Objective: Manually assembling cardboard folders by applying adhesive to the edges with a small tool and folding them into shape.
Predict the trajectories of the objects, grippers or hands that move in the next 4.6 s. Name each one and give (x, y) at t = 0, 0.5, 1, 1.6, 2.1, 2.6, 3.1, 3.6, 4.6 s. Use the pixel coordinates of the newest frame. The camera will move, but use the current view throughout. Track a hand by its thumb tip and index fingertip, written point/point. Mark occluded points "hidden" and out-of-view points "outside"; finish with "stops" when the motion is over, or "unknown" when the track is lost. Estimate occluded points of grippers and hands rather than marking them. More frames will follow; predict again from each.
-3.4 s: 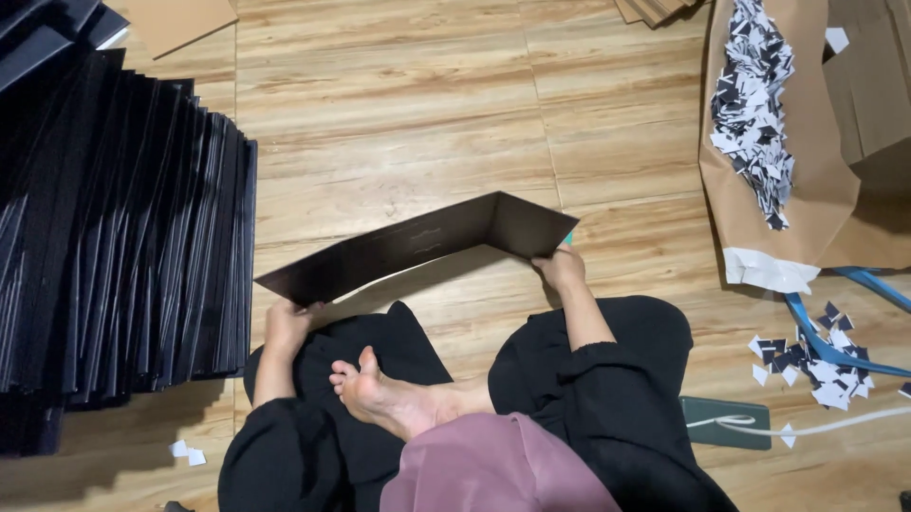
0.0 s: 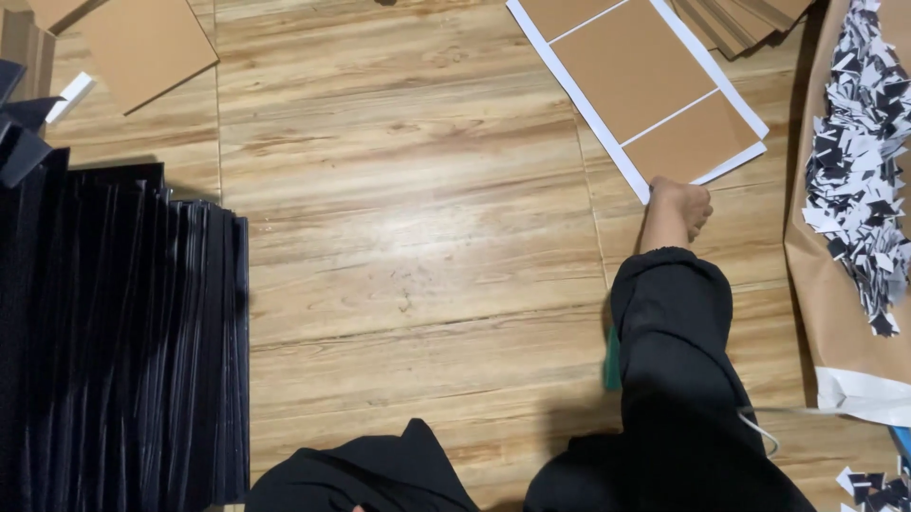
brown three-panel cardboard with white paper edges: (631, 71) (610, 63) (648, 116) (560, 321) (460, 318) (452, 325) (456, 322) (461, 325) (473, 328)
right hand: (655, 188)/(690, 198) (668, 178)/(676, 185) (618, 235)/(610, 239) (565, 476)/(565, 465) (489, 463)/(491, 463) (497, 474)/(493, 474) (568, 432)/(564, 431) (573, 381)/(594, 362) (566, 395)/(557, 336)

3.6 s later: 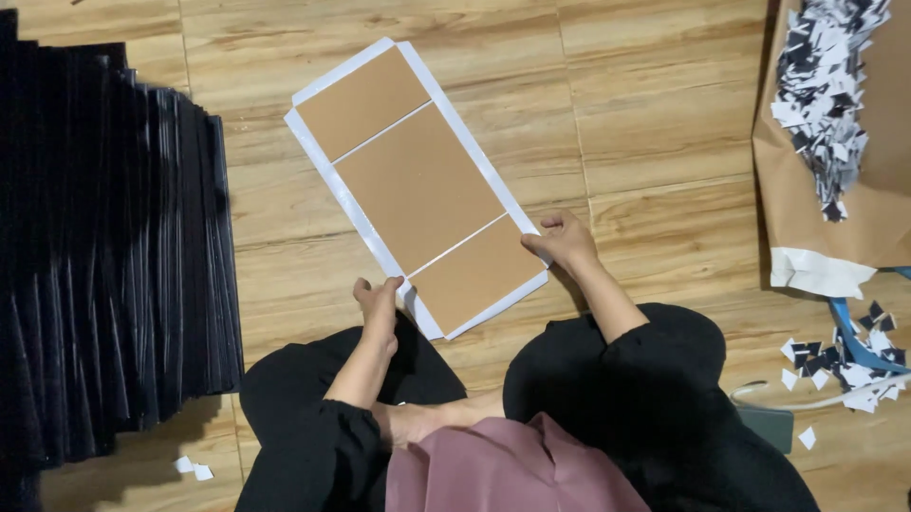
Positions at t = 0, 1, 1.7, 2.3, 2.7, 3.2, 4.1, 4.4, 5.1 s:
brown three-panel cardboard with white paper edges: (419, 188) (431, 191) (432, 191) (421, 193) (420, 198) (420, 201) (418, 201) (420, 203) (427, 217)
small green tool: (578, 241) (578, 241) (578, 241) (527, 201) (523, 260) (510, 200) (501, 217) (535, 251) (545, 303)
left hand: (400, 277)/(356, 278) (447, 191)/(456, 122) (500, 223)/(493, 173) (468, 209)/(481, 181) (466, 208)/(479, 182) (465, 211)/(479, 178) (462, 210)/(472, 169) (464, 211)/(477, 176) (469, 215)/(480, 188)
right hand: (525, 239)/(545, 225) (517, 249)/(510, 194) (518, 253)/(508, 212) (520, 206)/(520, 186) (517, 253)/(514, 238) (501, 204)/(505, 190) (498, 216)/(503, 205) (525, 256)/(532, 242) (538, 302)/(548, 293)

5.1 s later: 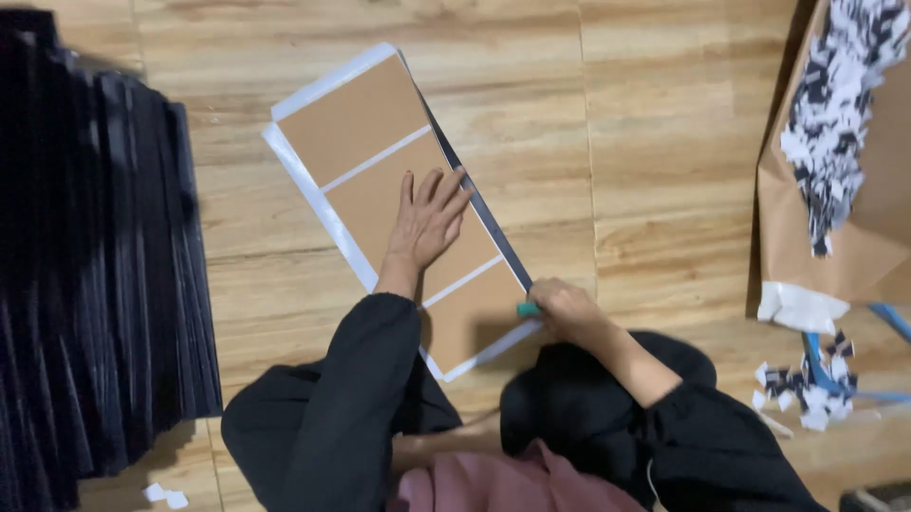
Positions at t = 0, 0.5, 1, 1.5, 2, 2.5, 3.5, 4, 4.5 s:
brown three-panel cardboard with white paper edges: (410, 216) (412, 217) (415, 212) (410, 213) (411, 212) (413, 210) (410, 201) (411, 208) (406, 193)
small green tool: (528, 309) (442, 120) (430, 92) (411, 82) (396, 76) (398, 61) (450, 160) (500, 205) (531, 279)
left hand: (458, 217)/(472, 188) (449, 211)/(464, 182) (448, 207)/(463, 179) (450, 208)/(462, 181) (447, 207)/(461, 172) (450, 205)/(464, 177) (445, 197)/(455, 171) (437, 196)/(443, 152) (448, 207)/(431, 136)
right hand: (526, 316)/(537, 307) (451, 143)/(453, 123) (442, 115)/(447, 103) (423, 105)/(426, 88) (417, 89)/(419, 78) (413, 86)/(412, 69) (461, 171)/(461, 153) (498, 227)/(504, 209) (531, 287)/(530, 267)

